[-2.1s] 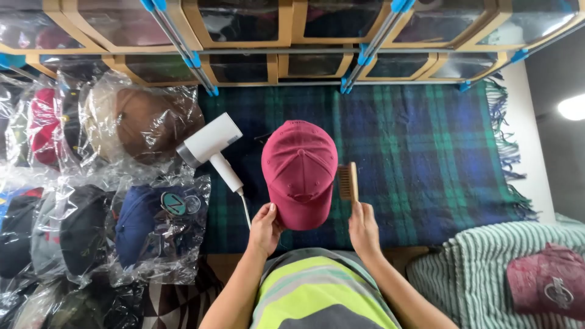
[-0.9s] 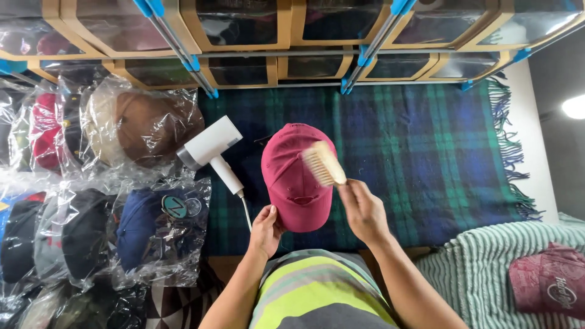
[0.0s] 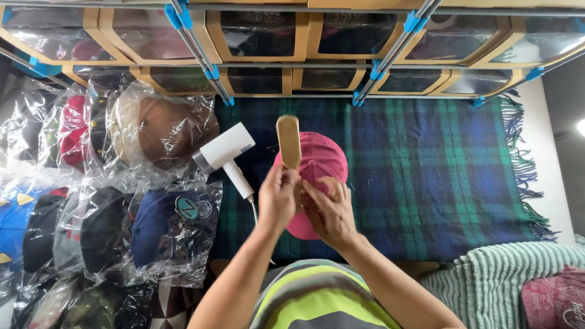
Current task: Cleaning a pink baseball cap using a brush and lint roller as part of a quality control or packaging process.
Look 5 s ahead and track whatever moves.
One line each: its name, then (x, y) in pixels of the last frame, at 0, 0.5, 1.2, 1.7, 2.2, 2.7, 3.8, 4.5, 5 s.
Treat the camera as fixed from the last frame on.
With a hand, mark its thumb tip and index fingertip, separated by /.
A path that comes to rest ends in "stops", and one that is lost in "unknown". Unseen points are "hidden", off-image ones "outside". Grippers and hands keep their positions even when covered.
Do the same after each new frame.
pink baseball cap: (315, 178) (310, 184) (308, 179) (304, 183) (309, 187) (308, 181) (312, 185) (311, 184) (308, 181)
wooden brush: (291, 155) (318, 143) (298, 134) (262, 177) (283, 182) (269, 216) (360, 156) (379, 182) (379, 180)
left hand: (291, 171)/(295, 171) (311, 153)/(304, 145) (285, 137)/(286, 141) (253, 181)/(257, 187) (281, 193)/(275, 177) (269, 214)/(275, 221) (284, 207)/(287, 205) (284, 207)/(285, 206) (275, 170)/(274, 166)
right hand: (305, 201)/(303, 184) (308, 197)/(309, 182) (311, 191)/(311, 178) (323, 160)/(322, 142) (325, 161)/(324, 144) (294, 225)/(295, 216) (365, 163)/(367, 183) (367, 191)/(372, 185) (347, 161)/(342, 159)

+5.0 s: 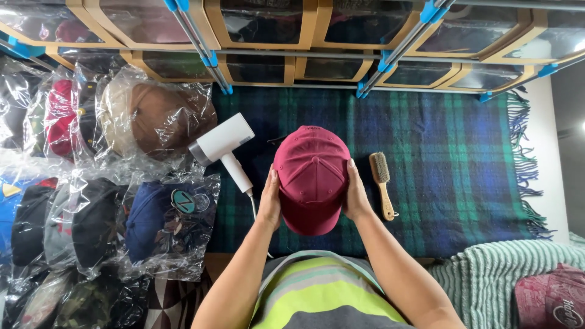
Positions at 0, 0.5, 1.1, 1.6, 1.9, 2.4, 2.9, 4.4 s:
pink baseball cap: (312, 179) (311, 124) (312, 121) (318, 186) (331, 200) (315, 200) (311, 198) (329, 202)
wooden brush: (382, 183) (382, 183) (382, 183) (382, 183) (382, 183) (382, 178) (337, 188) (299, 211)
left hand: (277, 167)/(276, 161) (279, 109)/(278, 105) (278, 127)/(279, 126) (278, 189)/(280, 188) (268, 209)/(287, 204) (285, 204)/(283, 200) (291, 206)/(289, 199) (302, 224)/(297, 215)
right hand: (351, 158)/(346, 154) (348, 101)/(345, 105) (344, 97)/(344, 105) (358, 216)/(345, 196) (352, 194)/(345, 194) (382, 186)/(396, 182) (343, 202)/(351, 192) (303, 219)/(316, 218)

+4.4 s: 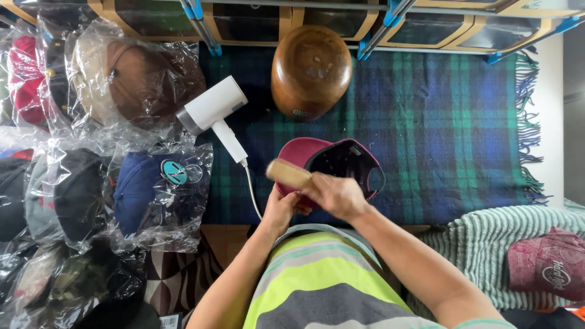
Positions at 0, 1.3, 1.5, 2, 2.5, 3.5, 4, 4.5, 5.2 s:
pink baseball cap: (329, 169) (330, 169) (332, 167) (319, 176) (333, 168) (316, 159) (312, 162) (288, 147) (296, 141)
wooden brush: (297, 179) (305, 163) (294, 174) (336, 143) (301, 170) (336, 152) (351, 154) (338, 156) (315, 177)
left hand: (300, 193)/(295, 184) (302, 194)/(296, 184) (302, 195)/(295, 185) (301, 195)/(293, 184) (303, 195)/(294, 182) (302, 159)/(288, 161) (282, 175)/(280, 171) (279, 173)/(263, 153) (279, 166)/(266, 150)
right hand: (302, 187)/(316, 186) (309, 173)/(323, 173) (300, 184)/(314, 183) (334, 156)/(349, 159) (302, 181)/(318, 181) (338, 167)/(349, 165) (352, 171)/(357, 165) (343, 176)/(347, 164) (322, 198)/(327, 193)

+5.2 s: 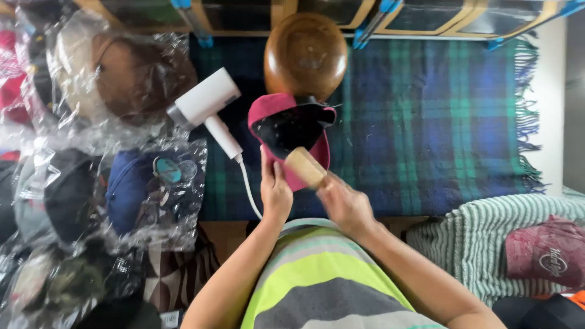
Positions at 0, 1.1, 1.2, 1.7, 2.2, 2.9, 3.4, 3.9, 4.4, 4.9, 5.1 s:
pink baseball cap: (291, 136) (284, 134) (284, 132) (283, 137) (302, 146) (304, 145) (313, 148) (312, 151) (309, 144) (308, 153) (307, 147)
wooden brush: (312, 173) (325, 157) (310, 176) (334, 150) (303, 158) (317, 159) (305, 155) (336, 145) (303, 162) (337, 152) (331, 160)
left hand: (274, 162)/(261, 145) (272, 159)/(257, 143) (266, 160)/(252, 143) (272, 167)/(256, 149) (285, 177)/(278, 161) (280, 171)/(275, 155) (286, 173)/(282, 156) (278, 171)/(274, 153) (278, 168)/(274, 151) (273, 165)/(274, 149) (275, 161)/(276, 146)
right hand: (318, 194)/(324, 189) (327, 177)/(332, 163) (321, 193)/(320, 180) (340, 170)/(343, 160) (311, 170)/(315, 166) (326, 176)/(327, 171) (314, 170)/(316, 165) (341, 161)/(345, 154) (313, 177)/(315, 172) (344, 170)/(345, 161) (344, 178)/(345, 170)

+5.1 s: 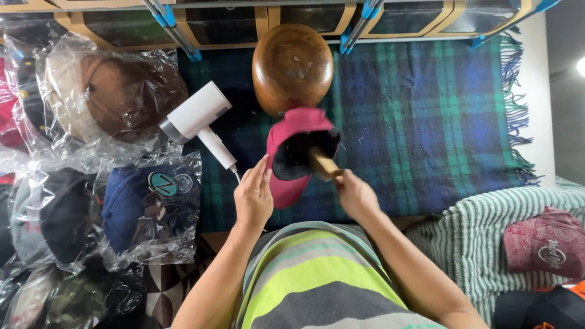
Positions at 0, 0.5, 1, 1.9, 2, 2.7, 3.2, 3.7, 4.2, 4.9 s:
pink baseball cap: (300, 155) (306, 158) (307, 155) (297, 175) (300, 171) (286, 143) (292, 141) (285, 138) (289, 139) (291, 142)
wooden brush: (325, 165) (326, 148) (302, 170) (292, 104) (306, 91) (316, 154) (294, 168) (308, 169) (300, 173) (316, 169)
left hand: (269, 171)/(269, 156) (273, 179)/(268, 166) (268, 175)/(264, 162) (297, 140)/(287, 133) (293, 129)/(283, 121) (253, 146)/(257, 148) (258, 142)/(262, 141) (251, 141)/(255, 140) (256, 147)/(257, 145) (257, 143)/(260, 139)
right hand: (339, 182)/(339, 174) (332, 163)/(334, 158) (313, 185)/(313, 183) (298, 139)/(306, 129) (302, 131)/(310, 119) (332, 175)/(332, 155) (310, 190)/(303, 177) (320, 193)/(319, 181) (320, 188)/(311, 179) (325, 189)/(325, 180)

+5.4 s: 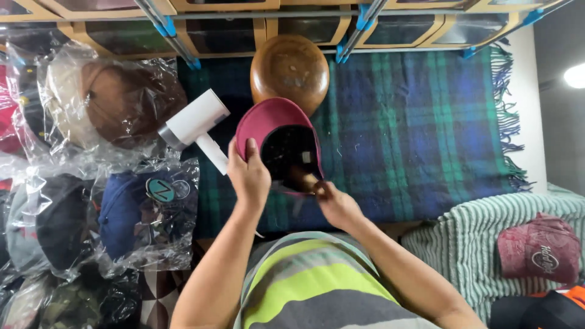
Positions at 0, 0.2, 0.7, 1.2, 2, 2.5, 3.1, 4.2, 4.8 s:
pink baseball cap: (282, 145) (284, 140) (293, 153) (298, 147) (304, 143) (302, 145) (299, 143) (300, 167) (306, 157)
wooden brush: (307, 181) (298, 185) (305, 157) (300, 172) (294, 191) (309, 179) (310, 163) (316, 164) (294, 171)
left hand: (249, 140)/(244, 134) (256, 117)/(250, 109) (279, 119)/(278, 110) (283, 114)/(281, 105) (293, 111)/(291, 99) (288, 114)/(287, 104) (281, 113)/(278, 102) (264, 160)/(262, 158) (274, 165)/(271, 167)
right hand: (327, 198)/(317, 190) (319, 204)/(317, 197) (323, 178)/(316, 162) (315, 187)/(315, 187) (309, 205)/(302, 201) (330, 190)/(332, 193) (328, 186)/(324, 182) (331, 181)/(328, 170) (303, 187)/(302, 179)

